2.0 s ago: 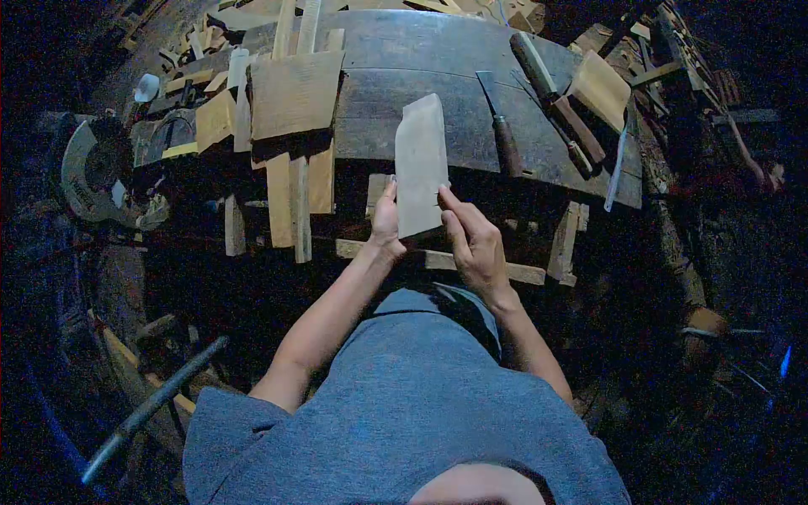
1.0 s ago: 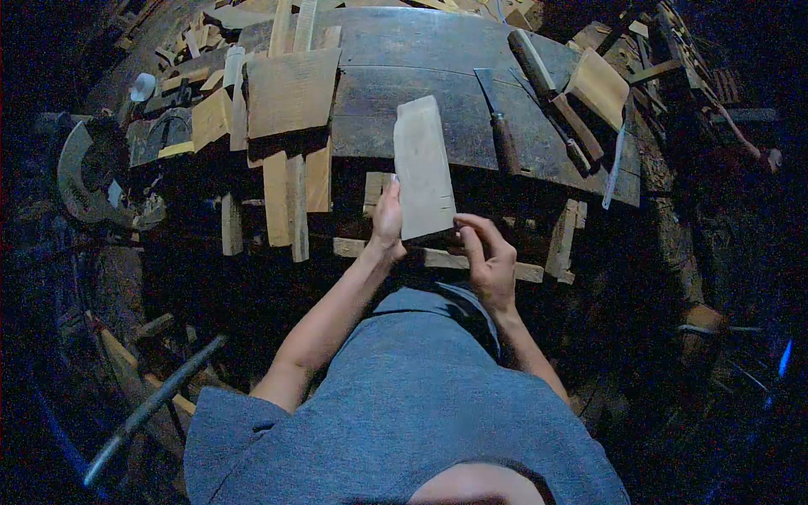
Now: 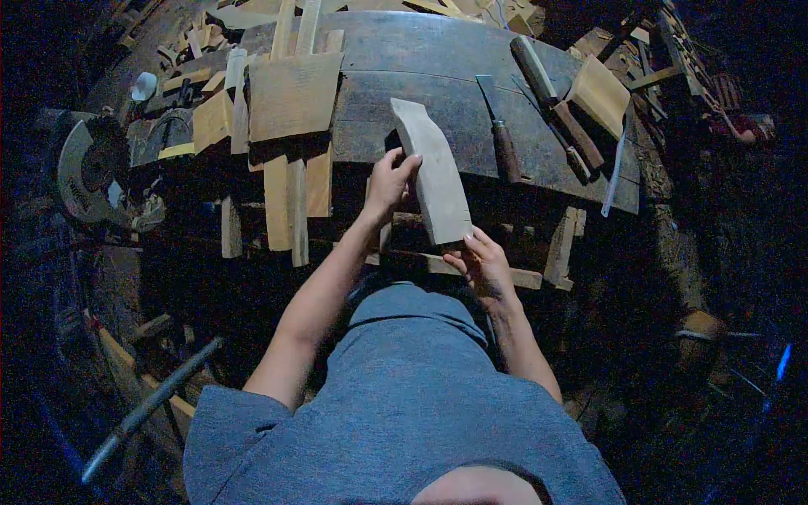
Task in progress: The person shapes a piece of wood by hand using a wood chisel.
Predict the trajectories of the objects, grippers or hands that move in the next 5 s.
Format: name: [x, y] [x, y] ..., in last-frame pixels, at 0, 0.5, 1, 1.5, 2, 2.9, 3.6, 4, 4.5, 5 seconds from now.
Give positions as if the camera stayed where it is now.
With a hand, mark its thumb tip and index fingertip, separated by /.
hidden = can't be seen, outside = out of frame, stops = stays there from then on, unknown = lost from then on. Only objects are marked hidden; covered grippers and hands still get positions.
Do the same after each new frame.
pale curved wooden block: [432, 172] [427, 174] [411, 158] [409, 156] [409, 160] [409, 140] [408, 131] [405, 128] [408, 197] [437, 124]
left hand: [418, 157]/[416, 159] [402, 141]/[406, 163] [397, 154]/[422, 161] [398, 155]/[417, 165] [407, 165]/[404, 168] [416, 146]/[397, 146] [400, 132]/[381, 125] [390, 126]/[391, 123] [404, 164]/[419, 173] [450, 151]/[413, 117]
right hand: [467, 233]/[455, 223] [463, 228]/[461, 213] [436, 217]/[449, 186] [438, 205]/[443, 197] [435, 189]/[441, 198] [442, 184]/[438, 189] [460, 195]/[453, 193] [471, 186]/[470, 178] [479, 194]/[473, 170] [445, 175]/[460, 163]

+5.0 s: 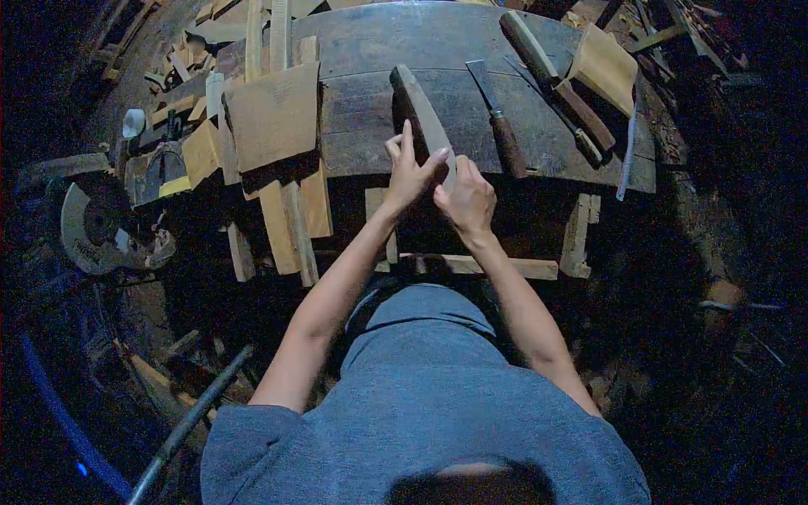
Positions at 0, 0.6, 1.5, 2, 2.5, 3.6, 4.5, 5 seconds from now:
pale curved wooden block: [427, 128] [420, 113] [423, 111] [418, 108] [420, 104] [432, 95] [428, 102] [425, 101]
wide chisel with wooden handle: [496, 117] [497, 117] [452, 137] [443, 125] [445, 123] [449, 80] [450, 111] [446, 132]
left hand: [445, 155]/[402, 121] [440, 139]/[399, 97] [443, 146]/[409, 93] [449, 138]/[404, 91] [447, 130]/[402, 87] [450, 129]/[417, 80] [445, 147]/[416, 104] [453, 142]/[416, 108]
right hand: [441, 183]/[456, 168] [491, 152]/[511, 123] [457, 161]/[463, 127] [443, 145]/[450, 111] [449, 146]/[450, 112] [450, 96]/[450, 70] [450, 137]/[448, 101] [444, 158]/[441, 122]

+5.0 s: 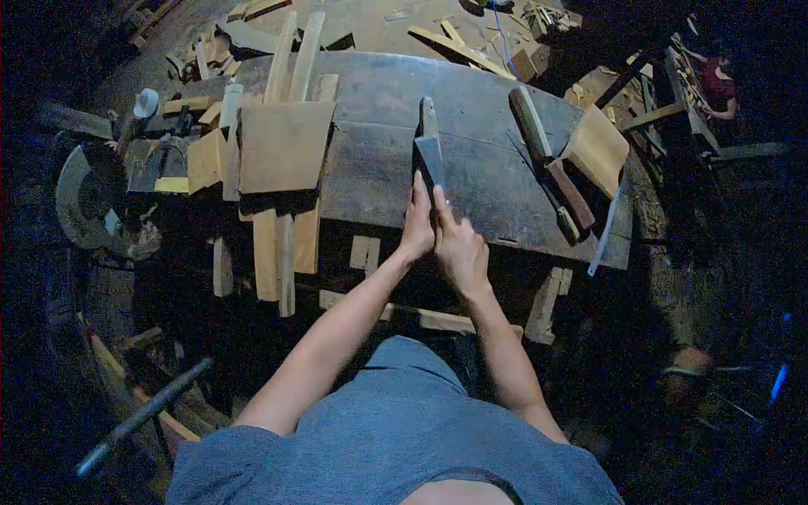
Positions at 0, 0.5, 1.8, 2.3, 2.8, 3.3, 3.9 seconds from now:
pale curved wooden block: [427, 164] [427, 165] [426, 155] [426, 162] [425, 215] [437, 240] [441, 254]
wide chisel with wooden handle: [441, 198] [438, 163] [442, 129] [471, 216] [487, 210] stops
left hand: [445, 208]/[418, 169] [440, 201]/[419, 167] [447, 193]/[419, 155] [432, 208]/[409, 157] [420, 261]/[405, 206] [396, 311]/[413, 243] [385, 325]/[410, 257]
right hand: [435, 223]/[439, 189] [438, 191]/[441, 159] [436, 146]/[440, 122] [469, 233]/[477, 203] [483, 227]/[499, 202] [469, 188]/[480, 171] [499, 189]/[495, 189]

